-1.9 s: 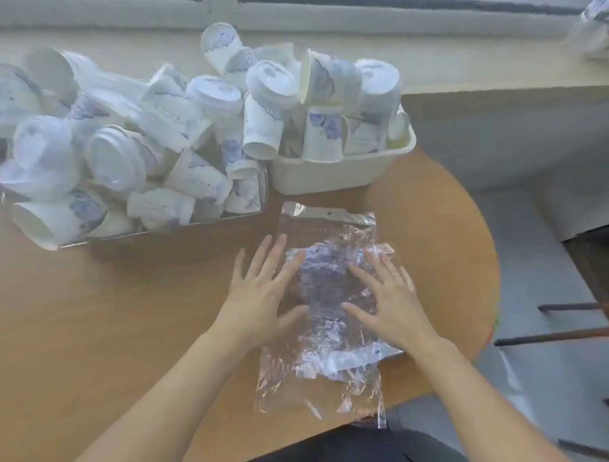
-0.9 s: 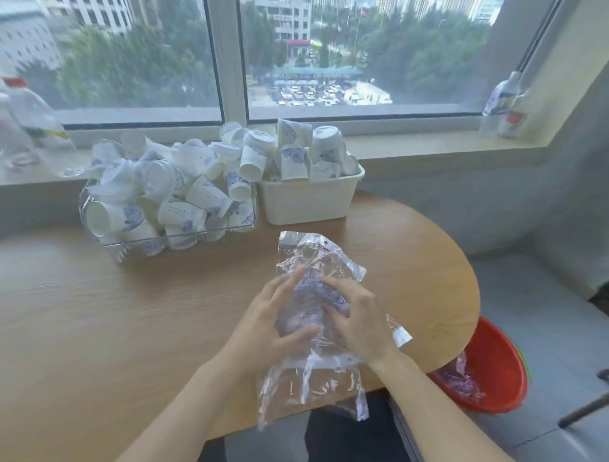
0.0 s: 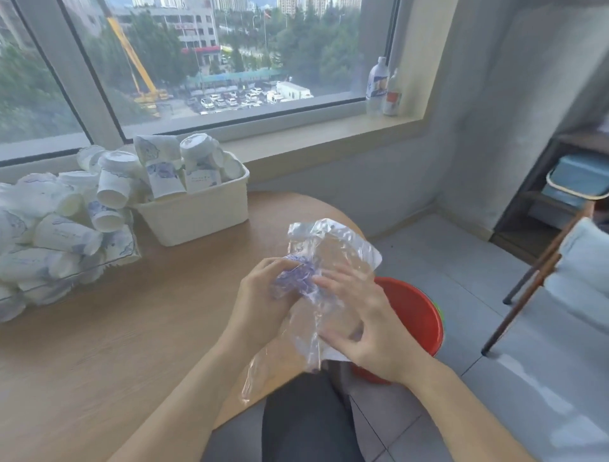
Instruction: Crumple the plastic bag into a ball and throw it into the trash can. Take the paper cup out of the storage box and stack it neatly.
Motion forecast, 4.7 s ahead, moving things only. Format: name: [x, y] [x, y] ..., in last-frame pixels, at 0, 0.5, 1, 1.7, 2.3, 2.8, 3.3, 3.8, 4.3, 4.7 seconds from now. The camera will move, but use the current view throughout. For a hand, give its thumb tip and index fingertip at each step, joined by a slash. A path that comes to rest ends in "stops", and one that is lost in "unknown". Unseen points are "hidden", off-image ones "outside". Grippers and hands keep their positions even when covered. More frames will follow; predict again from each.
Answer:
clear plastic bag: [319, 281] [422, 292] [426, 304] [388, 323] [395, 330] [394, 341] [394, 341] hidden hidden hidden
left hand: [303, 290]/[306, 266] [407, 292]/[423, 271] [418, 326]/[425, 280] [387, 339]/[377, 305] [392, 337]/[381, 309] [419, 308]/[418, 277] [301, 298]/[294, 252] [135, 343]/[115, 290] [66, 305]/[35, 269] [60, 294]/[37, 265]
right hand: [317, 329]/[314, 275] [405, 327]/[432, 266] [434, 326]/[429, 294] [400, 323]/[396, 302] [403, 343]/[399, 316] [413, 305]/[407, 281] [326, 291]/[315, 256] [166, 327]/[151, 290] [79, 288]/[80, 256] [71, 258]/[64, 229]

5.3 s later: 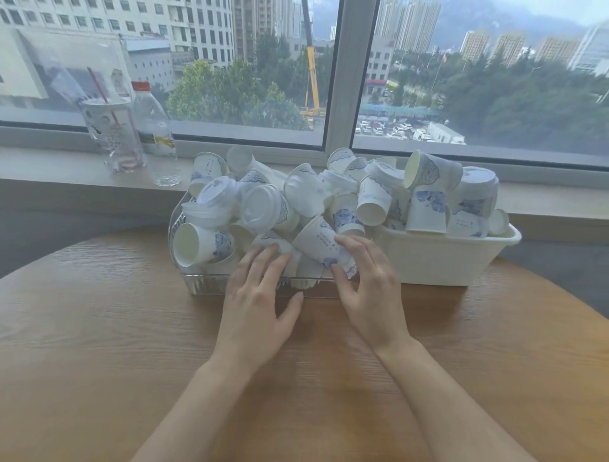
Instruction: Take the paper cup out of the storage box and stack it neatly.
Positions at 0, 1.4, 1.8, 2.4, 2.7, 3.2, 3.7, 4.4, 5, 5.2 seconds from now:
white paper cup with blue print: [274, 248] [250, 297] [261, 295] [277, 311] [273, 319] [280, 330] [276, 325] [264, 308] [271, 324] [270, 323]
white paper cup with blue print: [322, 244] [300, 218] [310, 226] [332, 273] [317, 286] [310, 292] [286, 304] hidden hidden hidden
white paper cup with blue print: hidden hidden hidden [304, 235] [304, 235] [304, 235] [304, 235] [307, 231] [280, 274] [283, 278]
left hand: [298, 291]/[287, 255] [257, 304]/[229, 264] [270, 305]/[244, 261] [284, 326]/[268, 276] [284, 336]/[270, 282] [291, 347]/[277, 287] [286, 342]/[276, 285] [272, 317]/[244, 267] [282, 334]/[258, 272] [282, 332]/[259, 273]
right hand: [336, 265]/[339, 238] [303, 255]/[299, 241] [317, 248]/[316, 246] [357, 282]/[357, 279] [350, 290]/[346, 285] [339, 293]/[335, 290] [305, 317]/[300, 315] [321, 250]/[329, 223] [293, 299]/[316, 252] [291, 304]/[309, 253]

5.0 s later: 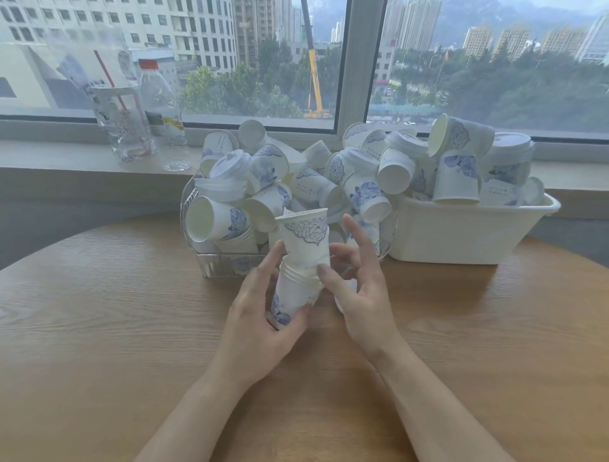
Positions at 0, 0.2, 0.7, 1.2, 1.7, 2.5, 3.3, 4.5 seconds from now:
white paper cup with blue print: [293, 300] [293, 298] [284, 286] [274, 285] [280, 287] [273, 282] [285, 289] [282, 292]
white paper cup with blue print: [305, 238] [308, 244] [287, 250] hidden hidden hidden hidden hidden
white paper cup with blue print: [298, 231] [298, 231] [298, 231] [293, 230] [284, 220] [272, 244] hidden hidden
white paper cup with blue print: [366, 197] [366, 197] [366, 197] [366, 197] [366, 197] [366, 197] [324, 227] [300, 228]
left hand: [306, 310]/[279, 242] [306, 307]/[280, 243] [294, 289]/[260, 236] [287, 289]/[258, 243] [294, 294]/[262, 236] [287, 286]/[249, 231] [297, 296]/[268, 239] [295, 299]/[268, 242]
right hand: [319, 268]/[341, 218] [316, 275]/[334, 220] [320, 271]/[311, 244] [310, 254]/[308, 216] [304, 243]/[312, 197] [310, 256]/[295, 235] [327, 241]/[345, 205] [307, 248]/[323, 205]

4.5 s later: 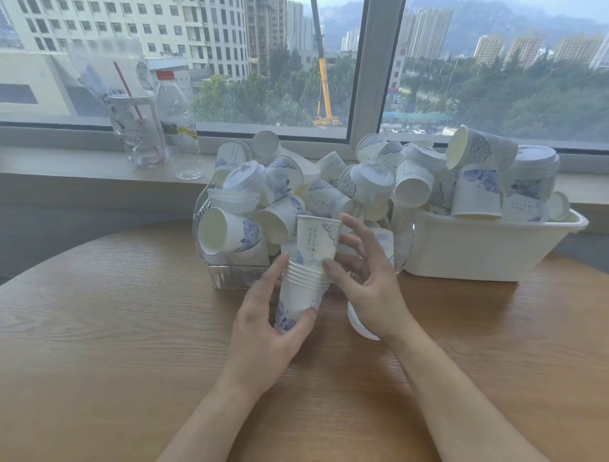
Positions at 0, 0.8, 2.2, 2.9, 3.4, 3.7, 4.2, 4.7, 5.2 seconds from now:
white paper cup with blue print: [299, 305] [235, 284] [240, 289] [245, 291] [248, 291] [248, 291] [255, 296] [256, 293] [262, 298]
white paper cup with blue print: [318, 240] [233, 243] hidden hidden hidden hidden hidden hidden hidden
white paper cup with blue print: [228, 231] [228, 231] [275, 212] [249, 245] hidden hidden hidden hidden hidden
white paper cup with blue print: [280, 219] [280, 219] [280, 219] [280, 219] [276, 219] [293, 205] [274, 235] [261, 251] hidden
left hand: [312, 312]/[286, 254] [252, 293]/[207, 236] [257, 303]/[224, 242] [263, 304]/[226, 241] [266, 305]/[231, 243] [265, 306]/[230, 241] [271, 307]/[235, 242] [271, 310]/[233, 240] [275, 313]/[247, 245]
right hand: [325, 261]/[341, 218] [295, 252]/[288, 227] [288, 218]/[301, 195] [269, 237]/[270, 216] [282, 240]/[277, 224] [290, 220]/[307, 196] [281, 232]/[292, 199] [297, 240]/[300, 218] [308, 253]/[307, 231]

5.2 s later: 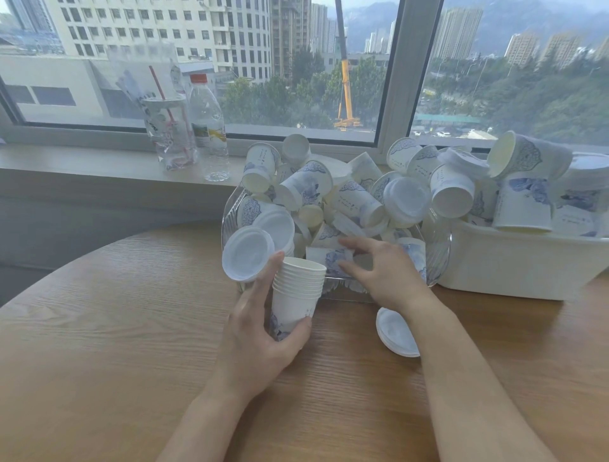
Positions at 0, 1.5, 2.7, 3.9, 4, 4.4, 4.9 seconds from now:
white paper cup with blue print: [294, 307] [304, 315] [293, 301] [304, 309] [305, 309] [308, 312] [305, 304]
white paper cup with blue print: [328, 261] [301, 235] [292, 253] hidden hidden hidden hidden
white paper cup with blue print: [304, 185] [304, 185] [308, 187] [330, 252] [328, 256] [319, 266] hidden
left hand: [307, 322]/[281, 252] [318, 326]/[280, 247] [308, 314]/[273, 247] [319, 327]/[293, 253] [320, 327]/[294, 253] [325, 332]/[296, 253] [321, 322]/[285, 249]
right hand: [339, 261]/[338, 238] [334, 241]/[325, 225] [330, 186]/[337, 149] [357, 249]/[345, 245] [353, 253]/[341, 250] [342, 266]/[333, 265] [375, 248]/[376, 217]

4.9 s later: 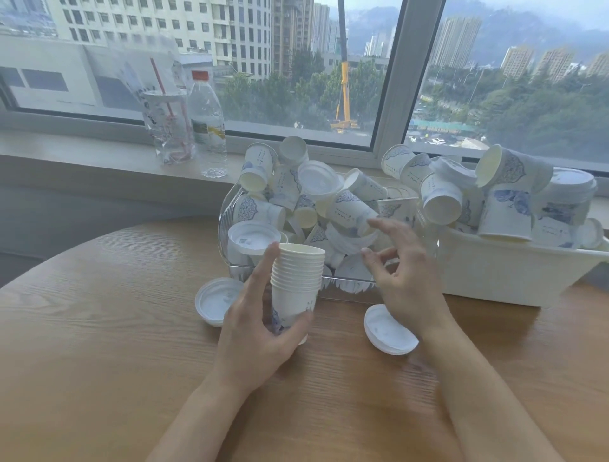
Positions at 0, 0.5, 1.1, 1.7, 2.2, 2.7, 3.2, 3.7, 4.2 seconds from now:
white paper cup with blue print: [294, 301] [244, 288] [174, 257] [172, 253] stops
white paper cup with blue print: [257, 168] [257, 168] [257, 168] [257, 168] [261, 160] [264, 192] [298, 307] [307, 316] [312, 313]
white paper cup with blue print: [293, 152] [293, 152] [293, 152] [293, 152] [296, 149] [328, 154] [362, 255] [323, 268] [324, 274]
left hand: [308, 318]/[277, 246] [255, 306]/[198, 236] [179, 269]/[131, 220] [223, 171]/[181, 120] [270, 170]/[245, 133] [272, 216]/[233, 154] [298, 334]/[288, 262] [307, 341]/[301, 263] [318, 335]/[303, 264]
right hand: [363, 249]/[365, 220] [263, 285]/[262, 240] [259, 238]/[260, 204] [291, 155]/[296, 129] [285, 158]/[291, 129] [334, 160]/[355, 136] [353, 288]/[369, 258] [337, 292]/[336, 269] [353, 290]/[351, 267]

